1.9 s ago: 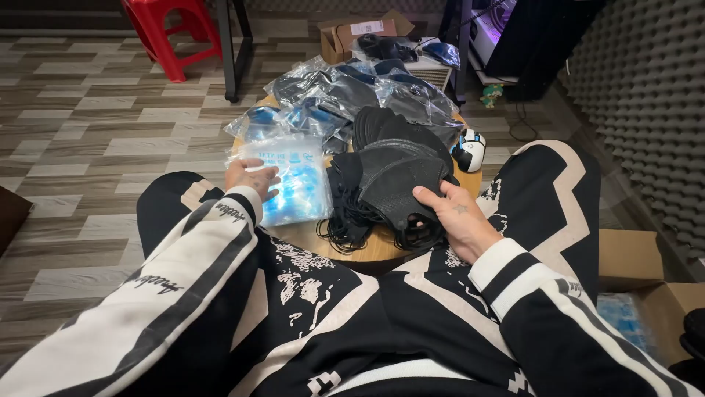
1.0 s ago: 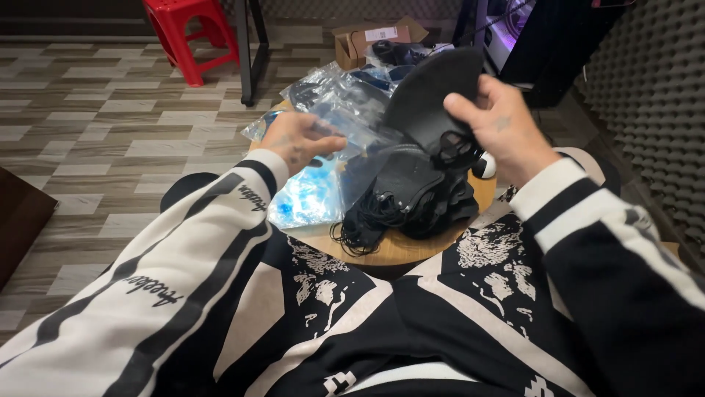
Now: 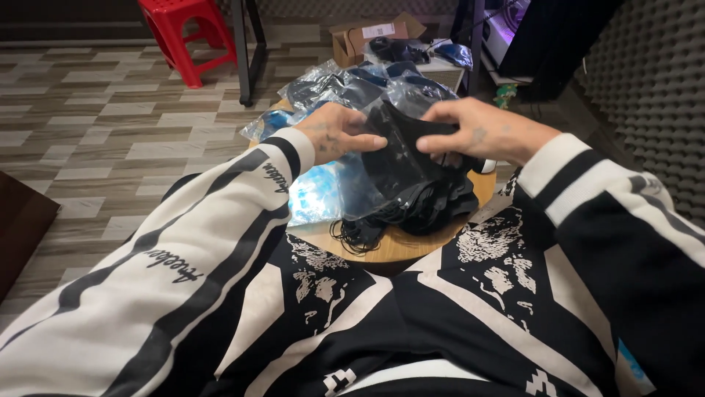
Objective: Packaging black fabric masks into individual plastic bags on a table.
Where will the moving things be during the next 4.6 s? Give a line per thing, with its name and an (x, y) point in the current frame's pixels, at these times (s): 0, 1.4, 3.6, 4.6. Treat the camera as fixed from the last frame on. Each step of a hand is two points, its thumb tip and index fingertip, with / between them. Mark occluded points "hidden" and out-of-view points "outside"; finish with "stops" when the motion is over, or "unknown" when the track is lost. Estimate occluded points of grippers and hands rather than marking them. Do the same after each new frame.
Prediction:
clear plastic bag with blue print: (386, 157) (397, 137) hidden hidden
left hand: (383, 141)/(366, 128) (377, 135)/(371, 130) (346, 178)/(345, 182) (338, 186)/(338, 190)

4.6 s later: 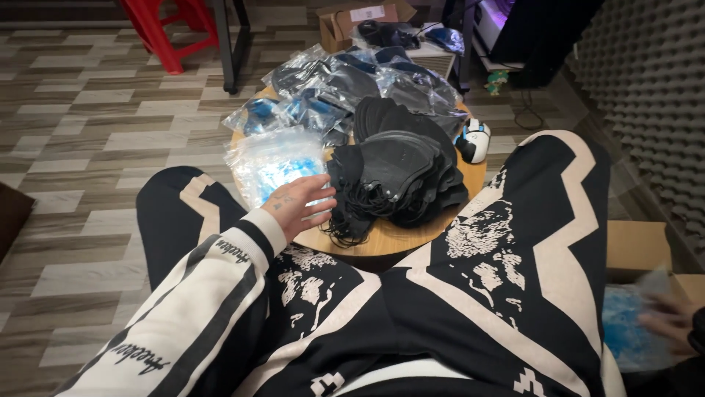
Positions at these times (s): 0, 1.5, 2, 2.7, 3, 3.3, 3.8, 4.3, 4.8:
black fabric mask: (397, 163) (397, 163) (397, 163) (398, 160) (365, 202) (346, 206) stops
left hand: (326, 176)/(326, 179) (325, 172)/(328, 187) (329, 181)/(329, 205) (345, 166)/(340, 178) (373, 173)/(356, 186) (336, 191)/(325, 200) stops

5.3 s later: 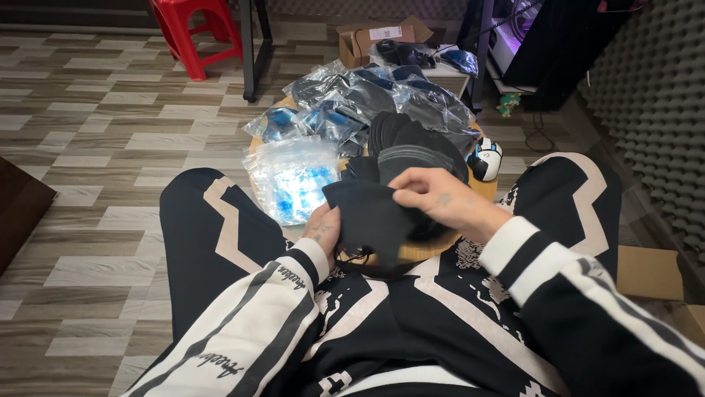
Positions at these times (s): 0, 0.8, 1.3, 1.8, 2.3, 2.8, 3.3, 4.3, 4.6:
black fabric mask: (372, 215) (370, 218) (369, 216) (361, 218) (358, 218) (358, 218) (357, 216) hidden hidden
black fabric mask: hidden (409, 171) (409, 171) (409, 171) (409, 171) (402, 177) (414, 170) (368, 211) (367, 211)
left hand: (357, 192)/(354, 197) (352, 180)/(358, 190) (337, 174)/(357, 173) (353, 199)/(348, 210) (346, 203)/(339, 213) (346, 202)/(339, 211) (345, 203)/(338, 213) (362, 198)/(364, 204) (330, 165)/(364, 191)
right hand: (397, 196)/(390, 190) (394, 199)/(391, 203) (388, 199)/(381, 207) (397, 198)/(398, 196) (409, 190)/(412, 178) (419, 182)/(421, 164) (436, 149)/(434, 146) (389, 190)/(391, 185) (392, 193)/(395, 187)

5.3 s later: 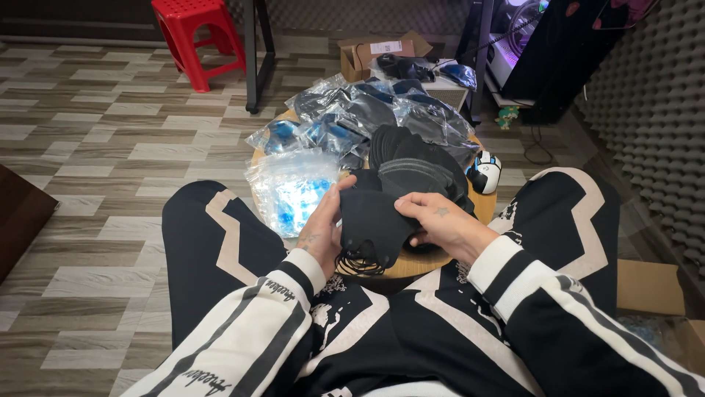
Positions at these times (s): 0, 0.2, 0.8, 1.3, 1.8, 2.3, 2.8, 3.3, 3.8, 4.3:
black fabric mask: (372, 224) (372, 220) (352, 223) (355, 225) (356, 225) (355, 223) hidden hidden hidden hidden
black fabric mask: (414, 180) (414, 180) (414, 180) (414, 180) (404, 185) (420, 176) (367, 231) (372, 227) stops
left hand: (333, 183)/(354, 175) (332, 181)/(357, 178) (340, 212)/(334, 222) (339, 215)/(334, 222) (339, 216)/(335, 223) (341, 212)/(336, 221) (351, 206)/(342, 219) (348, 179)/(353, 209) (336, 181)/(360, 179) (334, 186)/(360, 185)
right hand: (396, 204)/(388, 211) (393, 200)/(382, 208) (396, 198)/(394, 197) (413, 199)/(412, 188) (422, 191)/(418, 182) (448, 157)/(443, 152) (386, 216)/(379, 212) (391, 209)/(391, 201) (394, 210)/(390, 215) (391, 209)/(381, 217)

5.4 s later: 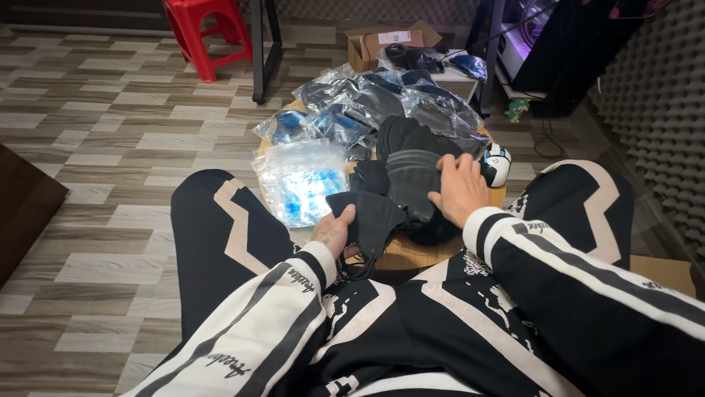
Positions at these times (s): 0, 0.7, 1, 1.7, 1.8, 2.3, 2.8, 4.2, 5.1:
black fabric mask: (414, 182) (424, 181) (428, 190) (379, 214) (379, 213) (381, 216) (380, 215) (368, 217) hidden
black fabric mask: hidden hidden hidden hidden hidden (422, 173) (422, 173) (414, 179) (375, 205)
left hand: (353, 204)/(347, 213) (352, 202)/(346, 211) (346, 198)/(340, 206) (368, 189)/(368, 203) (354, 179)/(370, 201) (359, 173)/(362, 190) (344, 172)/(368, 172) (355, 199)/(351, 212) (369, 191)/(368, 201)
right hand: (432, 193)/(442, 168) (447, 167)/(447, 162) (451, 168)/(450, 167) (406, 197)/(408, 195) (408, 197)/(410, 195) (402, 198)/(397, 204) (398, 197)/(389, 205) (434, 180)/(433, 167) (400, 186)/(395, 176)

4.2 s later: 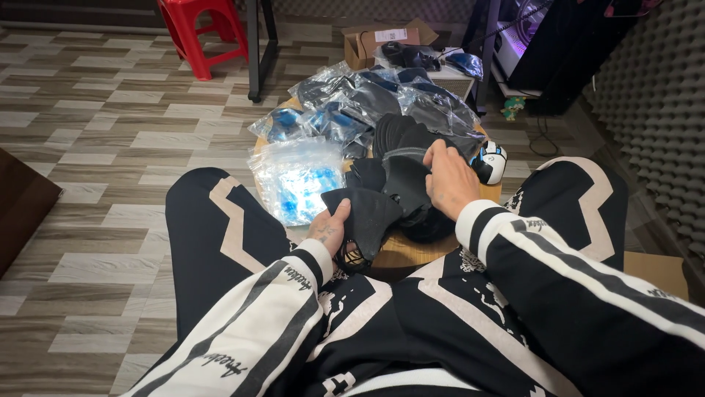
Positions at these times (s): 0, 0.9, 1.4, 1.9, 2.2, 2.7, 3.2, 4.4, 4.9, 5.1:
black fabric mask: (410, 178) (370, 204) (373, 209) (372, 207) (372, 207) (358, 210) (360, 212) (342, 194) hidden hidden
black fabric mask: hidden hidden hidden (411, 171) (411, 171) (411, 171) (411, 171) (400, 201) (376, 204) (375, 207)
left hand: (351, 197)/(347, 211) (365, 190)/(364, 200) (352, 172)/(360, 196) (332, 167)/(355, 162) (335, 168)/(360, 167) (346, 197)/(344, 212) (347, 196)/(344, 210) (351, 189)/(344, 201) (369, 186)/(370, 199) (373, 188)/(373, 199)
right hand: (430, 179)/(429, 165) (395, 184)/(390, 175) (396, 189)/(397, 181) (400, 187)/(392, 194) (398, 188)/(388, 197) (409, 182)/(410, 178) (416, 193)/(420, 180) (437, 178)/(427, 178) (409, 187)/(412, 183) (406, 192)/(409, 188)

